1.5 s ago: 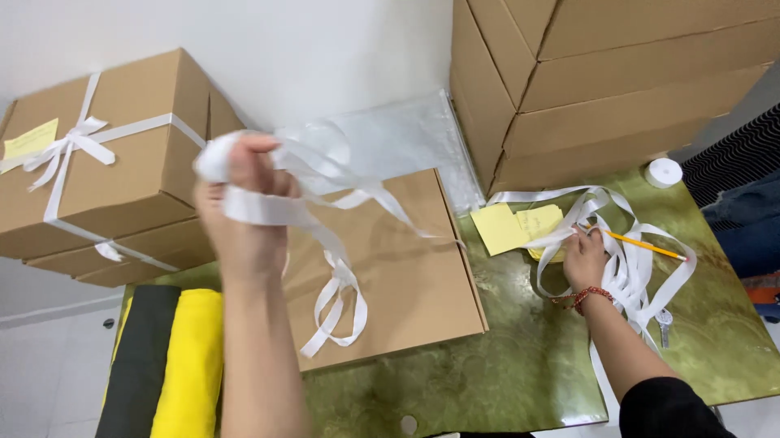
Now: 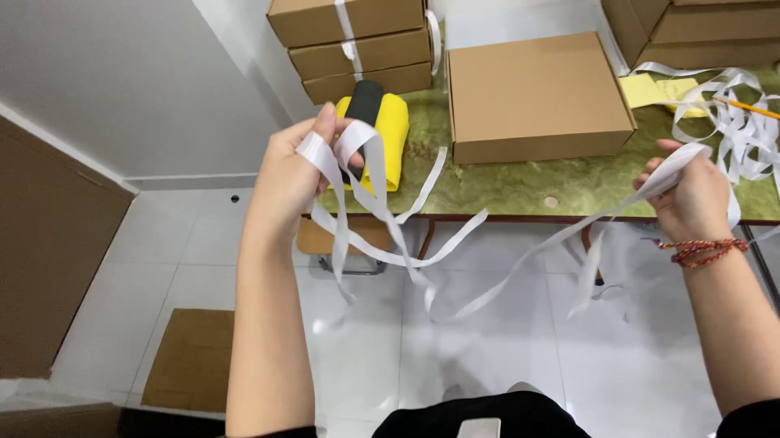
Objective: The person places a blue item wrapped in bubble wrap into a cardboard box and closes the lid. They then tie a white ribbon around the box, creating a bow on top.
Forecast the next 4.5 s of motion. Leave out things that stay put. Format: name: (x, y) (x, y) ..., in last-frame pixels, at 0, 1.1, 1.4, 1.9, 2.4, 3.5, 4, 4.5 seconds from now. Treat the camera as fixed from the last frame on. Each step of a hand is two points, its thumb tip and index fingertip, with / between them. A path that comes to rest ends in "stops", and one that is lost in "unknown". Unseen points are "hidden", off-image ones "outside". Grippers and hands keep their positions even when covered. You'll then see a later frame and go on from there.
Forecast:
long white ribbon: (335, 140) (316, 162) (366, 138) (498, 119) (580, 169) (594, 141) (639, 21) (586, 75)
spare white ribbon: (668, 170) (620, 144) (629, 144) (666, 167) (643, 221) (725, 120) outside (696, 136)
left hand: (334, 107)/(365, 136) (304, 181)/(332, 148) (367, 149)/(385, 123) (494, 124)/(521, 116) (606, 125)/(605, 140) (641, 104)/(665, 98) outside outside/(595, 23)
right hand: (678, 160)/(660, 148) (645, 151)/(610, 128) (667, 90)/(626, 116) (667, 121)/(606, 124) (616, 194)/(631, 175) (760, 73)/(744, 86) outside (590, 87)/(573, 86)

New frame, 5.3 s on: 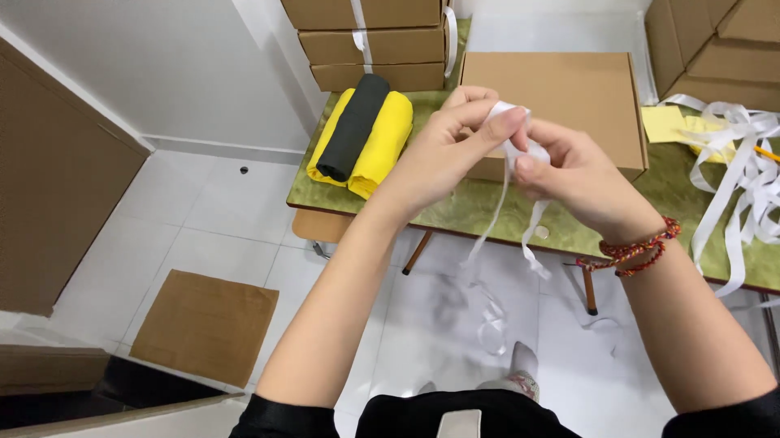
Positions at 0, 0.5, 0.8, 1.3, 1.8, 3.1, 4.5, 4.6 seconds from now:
flat brown cardboard box: (555, 107) (555, 107) (555, 107) (555, 107) (555, 107) (555, 107) (541, 118) (540, 121)
long white ribbon: (514, 140) (502, 114) (506, 229) (463, 219) (463, 220) (567, 114) (541, 121) (540, 123)
left hand: (514, 115)/(515, 146) (448, 283)/(456, 275) (384, 265)/(395, 279) (447, 232)/(454, 247) (458, 228)/(451, 243) (476, 107)/(466, 123) (446, 111)/(447, 122) (444, 114)/(446, 126)
right hand: (518, 164)/(513, 159) (548, 72)/(553, 84) (615, 184)/(611, 173) (480, 200)/(493, 230) (471, 209)/(479, 238) (667, 120)/(667, 132) (635, 131)/(628, 137) (630, 136)/(621, 143)

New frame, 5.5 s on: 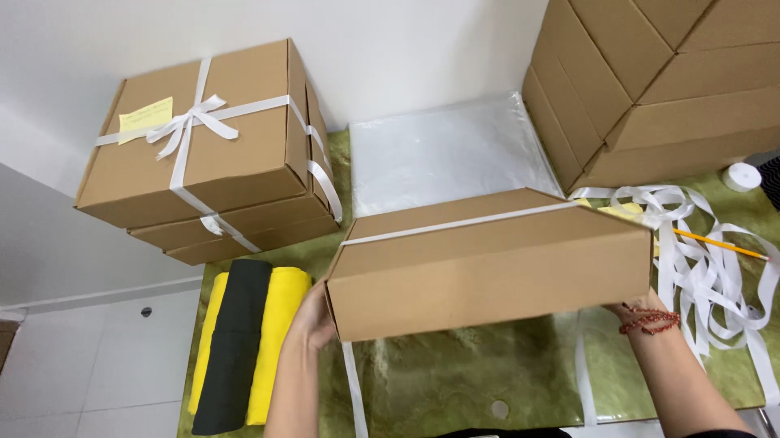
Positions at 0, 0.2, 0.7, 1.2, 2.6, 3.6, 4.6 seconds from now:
flat brown cardboard box: (487, 262) (477, 221) (454, 184) (454, 184) (462, 186) stops
long white ribbon: (461, 224) (347, 324) (358, 312) (375, 318) (399, 263) (445, 256) (444, 266)
left hand: (341, 274)/(347, 265) (333, 257)/(344, 255) (336, 235)/(343, 233) (358, 241)/(367, 234) (409, 263)/(410, 259) (447, 255)/(440, 265) (441, 279)/(435, 273)
right hand: (578, 230)/(571, 234) (593, 217)/(590, 225) (563, 203)/(553, 207) (534, 218)/(537, 218) (471, 251)/(476, 249) (446, 256)/(453, 259) (450, 273)/(455, 271)

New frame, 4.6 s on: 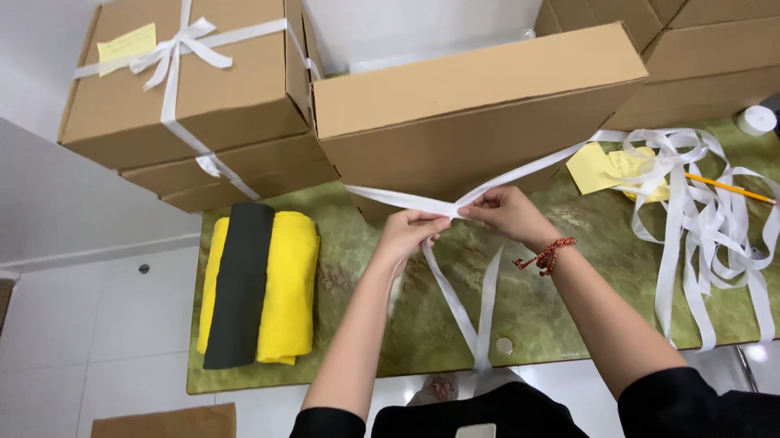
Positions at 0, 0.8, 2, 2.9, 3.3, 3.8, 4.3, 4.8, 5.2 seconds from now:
long white ribbon: (453, 211) (459, 217) (490, 182) (484, 189) (490, 183) (492, 185) (478, 179) (471, 184) (473, 177)
left hand: (451, 223)/(444, 219) (443, 178)/(438, 171) outside (496, 153)/(487, 140) (495, 104)/(491, 107) (470, 101)/(458, 101) (467, 95)/(459, 75) (465, 103)/(475, 77) (490, 117)/(473, 70)
right hand: (460, 217)/(465, 216) (460, 221)/(461, 217) (491, 188)/(505, 209) (493, 184)/(494, 198) (489, 186)/(487, 198) (492, 209)/(485, 210) (470, 204)/(468, 207) (458, 206)/(458, 204) (455, 200)/(454, 202)

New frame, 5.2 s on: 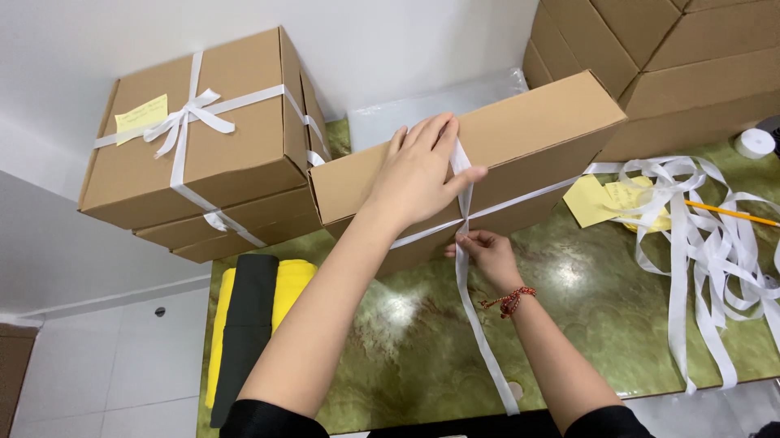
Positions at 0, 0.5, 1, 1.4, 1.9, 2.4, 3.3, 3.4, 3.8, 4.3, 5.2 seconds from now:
flat brown cardboard box: (466, 168) (464, 167) (458, 166) (437, 177) (408, 177) (383, 197) (445, 343) (449, 340) (468, 313) (463, 306) (463, 306)
long white ribbon: (466, 219) (465, 220) (457, 214) (439, 210) (404, 218) (362, 245) (434, 308) (430, 305) (454, 314) (456, 311) (449, 311)
left hand: (473, 168)/(455, 125) (476, 187)/(451, 115) (466, 183)/(470, 93) (419, 165)/(418, 74) (341, 176)/(338, 53) (268, 216)/(255, 71) (453, 413)/(466, 393) (488, 425)/(512, 416) (491, 413)/(520, 407) (470, 363)/(471, 337) (448, 269)/(444, 268)
right hand: (452, 239)/(451, 240) (457, 249)/(455, 250) (452, 253)/(453, 254) (462, 279)/(459, 282) (464, 279)/(463, 286) (462, 271)/(449, 278) (460, 235)/(432, 235) (455, 237)/(431, 237) (454, 266)/(440, 252) (461, 280)/(452, 271) (455, 311)/(447, 281)

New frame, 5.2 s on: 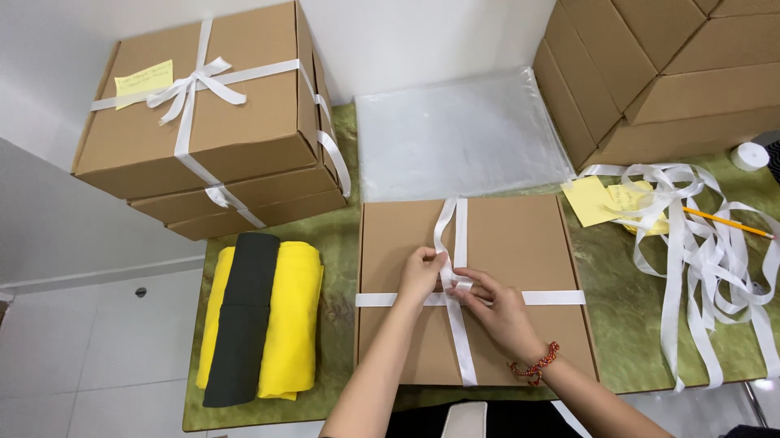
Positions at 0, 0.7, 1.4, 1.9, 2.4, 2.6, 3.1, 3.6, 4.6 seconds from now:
long white ribbon: (451, 296) (445, 300) (450, 304) (449, 305) (444, 298) (445, 296) (449, 286) (455, 282) (464, 278)
left hand: (450, 255)/(446, 254) (450, 255)/(442, 258) (449, 253)/(441, 254) (449, 249)/(442, 250) (452, 247)/(448, 245) (452, 247)/(448, 246) (451, 241)/(449, 239) (457, 237)/(453, 235) (460, 229)/(453, 228)
right hand: (459, 294)/(453, 264) (448, 308)/(439, 277) (451, 201)/(451, 199) (461, 194)/(457, 193) (463, 176)/(458, 173) (461, 172)/(452, 168) (460, 155)/(454, 149) (463, 164)/(457, 162) (461, 284)/(454, 300)

